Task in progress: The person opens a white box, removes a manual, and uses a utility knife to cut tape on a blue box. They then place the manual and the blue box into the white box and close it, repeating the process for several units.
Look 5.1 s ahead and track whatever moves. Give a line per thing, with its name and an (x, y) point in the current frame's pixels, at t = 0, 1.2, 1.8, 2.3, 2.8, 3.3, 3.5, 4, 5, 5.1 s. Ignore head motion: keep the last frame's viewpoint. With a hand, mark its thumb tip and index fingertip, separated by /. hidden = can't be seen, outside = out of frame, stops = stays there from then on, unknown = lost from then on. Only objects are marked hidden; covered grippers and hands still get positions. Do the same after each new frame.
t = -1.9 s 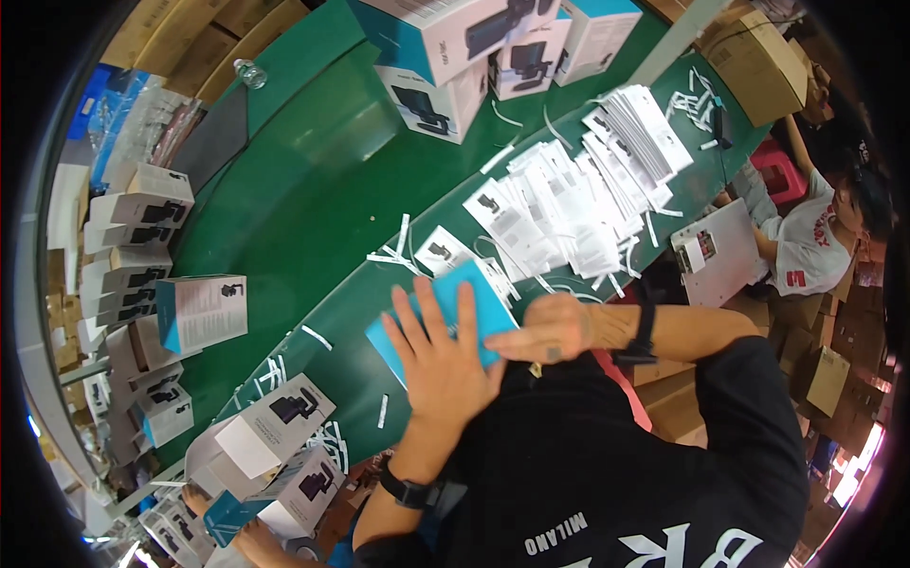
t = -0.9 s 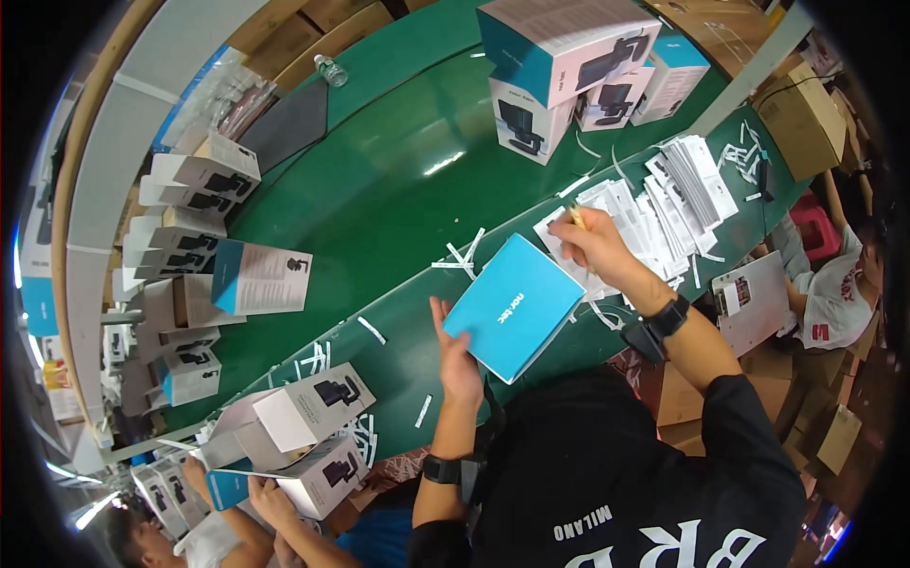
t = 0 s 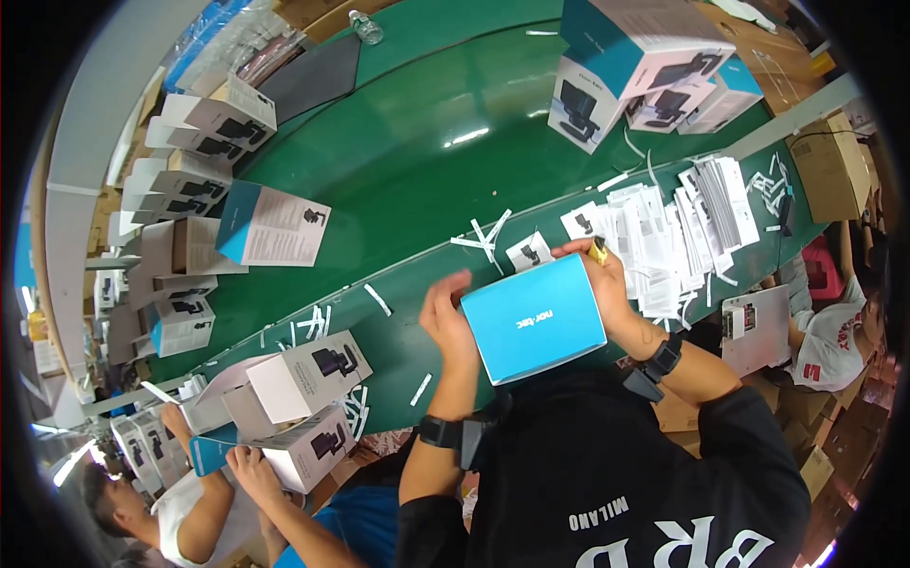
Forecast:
teal and white product box: (533, 318) (540, 310) (534, 320) (535, 326) (524, 329) (538, 233) (557, 132) (585, 100) stops
teal and white product box: (304, 449) (304, 449) (304, 449) (304, 449) (304, 449) (304, 449) (304, 449) (304, 449) (498, 290) (476, 301)
yellow utility knife: (599, 251) (575, 266) (569, 266) (573, 273) (572, 277) (641, 289) (646, 318) (624, 311) (543, 285) (520, 296)
left hand: (423, 285)/(449, 274) (555, 335)/(519, 269) (556, 351)/(513, 275) (556, 352)/(510, 285) (535, 390)/(499, 337) (529, 265)/(493, 178) (557, 153)/(522, 89) (659, 209)/(642, 151) (495, 383)/(465, 355) (515, 372)/(480, 337)
right hand: (575, 256)/(563, 250) (546, 288)/(542, 259) (540, 272)/(538, 264) (547, 268)/(544, 260) (545, 275)/(545, 270) (626, 288)/(625, 279) (628, 319)/(628, 312) (566, 325)/(563, 295) (521, 304)/(538, 228) (517, 308)/(527, 226)

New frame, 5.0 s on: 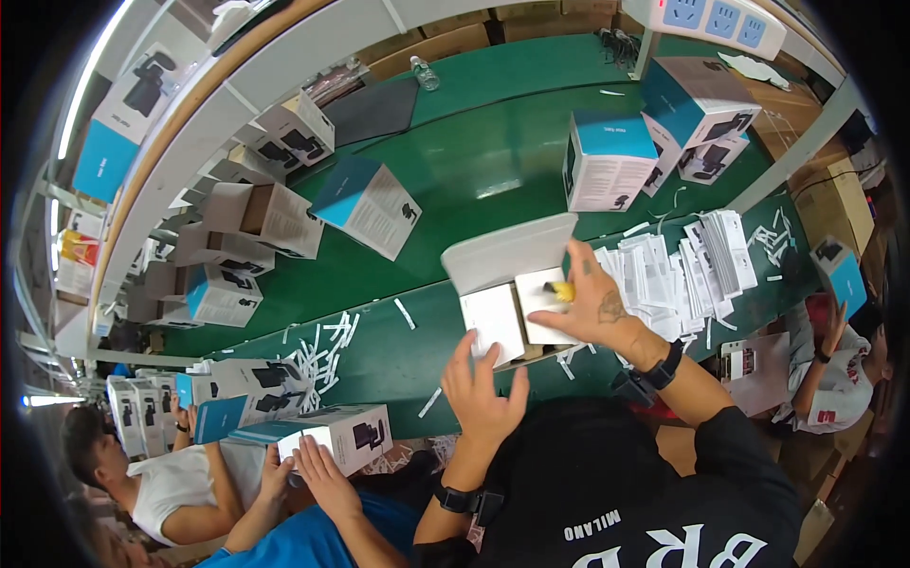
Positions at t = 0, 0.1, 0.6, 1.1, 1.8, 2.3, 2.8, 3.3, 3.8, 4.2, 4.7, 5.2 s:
teal and white product box: (519, 312) (497, 319) (480, 323) (479, 326) (472, 335) (466, 335) (469, 334) (432, 350) (444, 361) (447, 368) (444, 365) (438, 338)
yellow utility knife: (559, 291) (541, 298) (483, 318) (462, 319) (451, 328) (434, 349) (558, 257) (462, 373) (509, 378) (491, 371) (486, 376) (595, 303)
left hand: (513, 372)/(492, 341) (531, 364)/(506, 325) (520, 362)/(503, 333) (515, 364)/(504, 344) (508, 365)/(499, 350) (503, 367)/(496, 360) (501, 371)/(490, 355) (457, 371)/(452, 343) (457, 377)/(470, 358) (457, 371)/(474, 356) (456, 378)/(464, 357) (430, 392)/(419, 363)
right hand: (540, 307)/(559, 246) (537, 311)/(550, 242) (503, 319)/(483, 306) (465, 329)/(459, 304) (458, 325)/(456, 317) (442, 361)/(429, 333) (536, 270)/(542, 251) (464, 385)/(454, 363) (529, 382)/(522, 370) (500, 378)/(493, 371) (472, 379)/(483, 364) (574, 310)/(591, 283)

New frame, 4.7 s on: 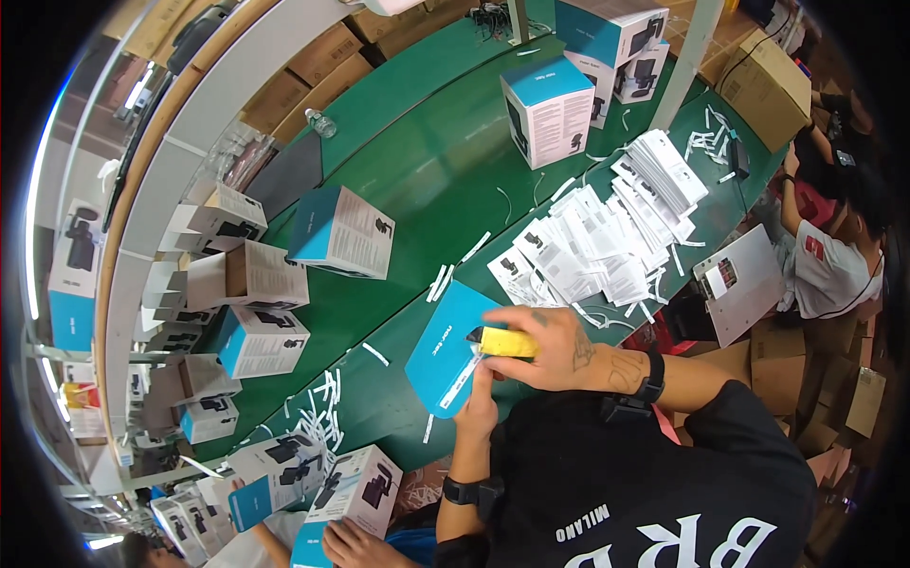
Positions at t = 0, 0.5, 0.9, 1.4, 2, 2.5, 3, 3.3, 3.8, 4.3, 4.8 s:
teal and white product box: (458, 351) (435, 329) (434, 347) (437, 357) (425, 363) (427, 376) (420, 368) (431, 375) (417, 213) (453, 172) (453, 172)
teal and white product box: (353, 497) (353, 497) (353, 497) (353, 497) (353, 497) (353, 497) (353, 497) (353, 497) (353, 497) (353, 497) (330, 413)
yellow utility knife: (503, 342) (576, 242) (495, 247) (494, 324) (489, 360) (510, 381) (498, 395) (485, 400) (558, 341) (495, 375) (366, 397)
left hand: (474, 364)/(474, 342) (454, 388)/(433, 360) (451, 401)/(425, 388) (506, 395)/(484, 367) (482, 431)/(458, 413) (450, 422)/(421, 396) (478, 404)/(434, 360) (444, 421)/(410, 354) (378, 246)/(356, 238) (386, 475)/(367, 472) (325, 457)/(312, 437)
right hand: (491, 351)/(496, 331) (559, 256)/(565, 227) (474, 283)/(464, 221) (503, 357)/(470, 315) (495, 360)/(465, 337) (514, 378)/(480, 369) (487, 387)/(469, 379) (479, 392)/(468, 388) (542, 347)/(555, 343) (483, 393)/(487, 379) (357, 421)/(345, 381)

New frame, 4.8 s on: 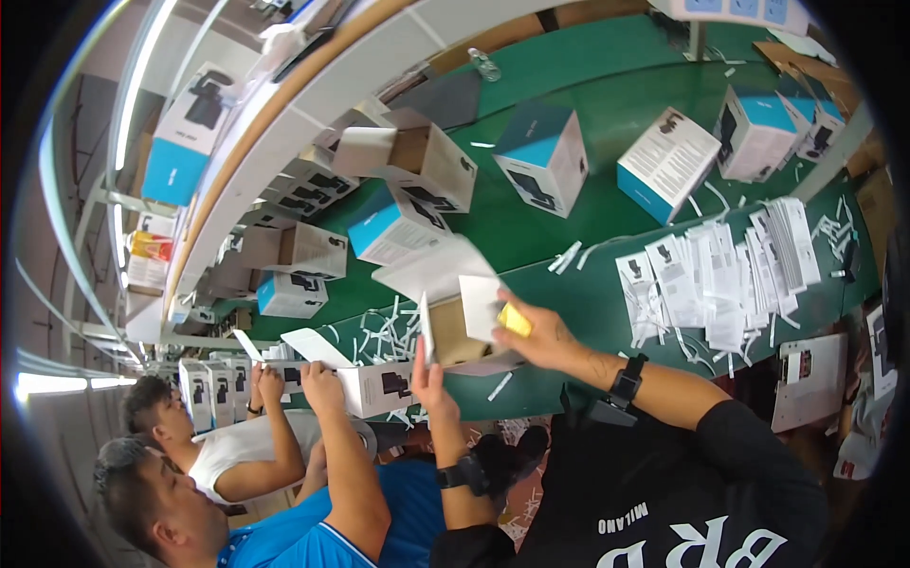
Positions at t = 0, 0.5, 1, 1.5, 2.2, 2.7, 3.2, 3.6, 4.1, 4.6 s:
teal and white product box: (462, 324) (582, 298) (546, 299) (526, 308) (523, 309) (513, 316) (508, 323) (505, 332) (483, 344) (523, 361)
yellow utility knife: (513, 319) (611, 311) (555, 316) (542, 316) (523, 337) (508, 327) (499, 327) (634, 212) (595, 348) (578, 340)
left hand: (435, 364)/(427, 341) (552, 364)/(535, 332) (593, 362)/(571, 323) (590, 364)/(584, 346) (582, 371)/(581, 357) (578, 371)/(576, 357) (572, 372)/(570, 358) (575, 374)/(568, 351) (519, 354)/(525, 324) (536, 362)/(537, 334)
right hand: (496, 339)/(498, 298) (598, 331)/(616, 267) (566, 328)/(562, 294) (546, 316)/(546, 305) (534, 350)/(520, 325) (512, 339)/(512, 322) (509, 340)/(514, 325) (622, 207)/(632, 188) (587, 360)/(580, 329) (572, 348)/(584, 327)

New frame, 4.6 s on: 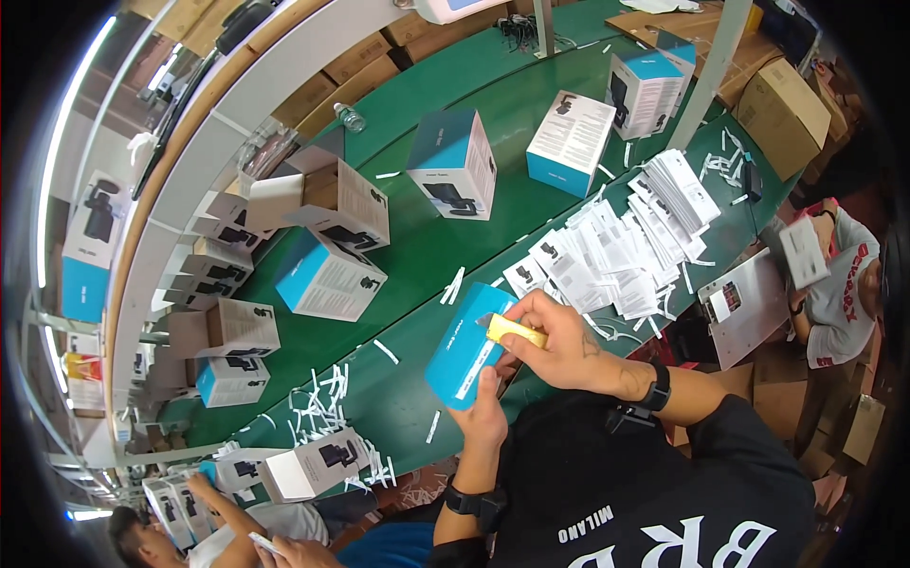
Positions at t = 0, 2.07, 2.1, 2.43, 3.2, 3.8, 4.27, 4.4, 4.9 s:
yellow utility knife: (512, 332) (522, 267) (511, 263) (477, 226) (518, 369) (518, 402) (514, 402) (501, 409) (526, 387)
left hand: (481, 365)/(474, 342) (485, 376)/(450, 363) (479, 380)/(443, 369) (434, 410)/(408, 402) (491, 446)/(479, 432) (460, 421)/(448, 382) (487, 389)/(465, 333) (468, 399)/(450, 327) (461, 408)/(461, 342)
right hand: (510, 340)/(513, 319) (503, 307)/(504, 265) (494, 301)/(499, 259) (458, 257)/(461, 241) (514, 372)/(507, 349) (522, 391)/(510, 381) (504, 394)/(502, 384) (495, 399)/(496, 391) (509, 391)/(513, 381)

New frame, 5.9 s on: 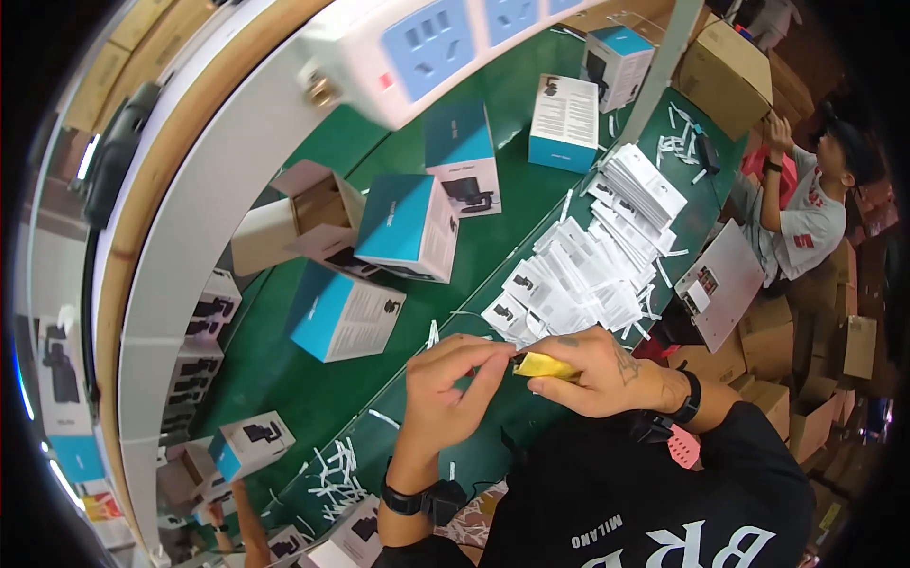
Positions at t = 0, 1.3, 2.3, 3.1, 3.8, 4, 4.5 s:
teal and white product box: (348, 537) (348, 537) (348, 537) (422, 451) (469, 412) (473, 388) (462, 415)
yellow utility knife: (542, 366) (475, 415) hidden (462, 503) (559, 263) (577, 282) (478, 478)
white paper manual: hidden hidden hidden hidden (532, 246) (552, 251) (436, 446)
left hand: (500, 359)/(507, 348) (392, 492)/(394, 489) (451, 463)/(433, 462) (437, 494)/(431, 484) (421, 481)/(412, 465) (432, 477)/(426, 459) (433, 485)/(420, 467)
right hand: (537, 386)/(524, 362) (487, 429)/(481, 422) (270, 279)/(270, 273) (456, 495)/(444, 491) (550, 272)/(561, 270) (562, 288)/(577, 288) (469, 482)/(486, 471)

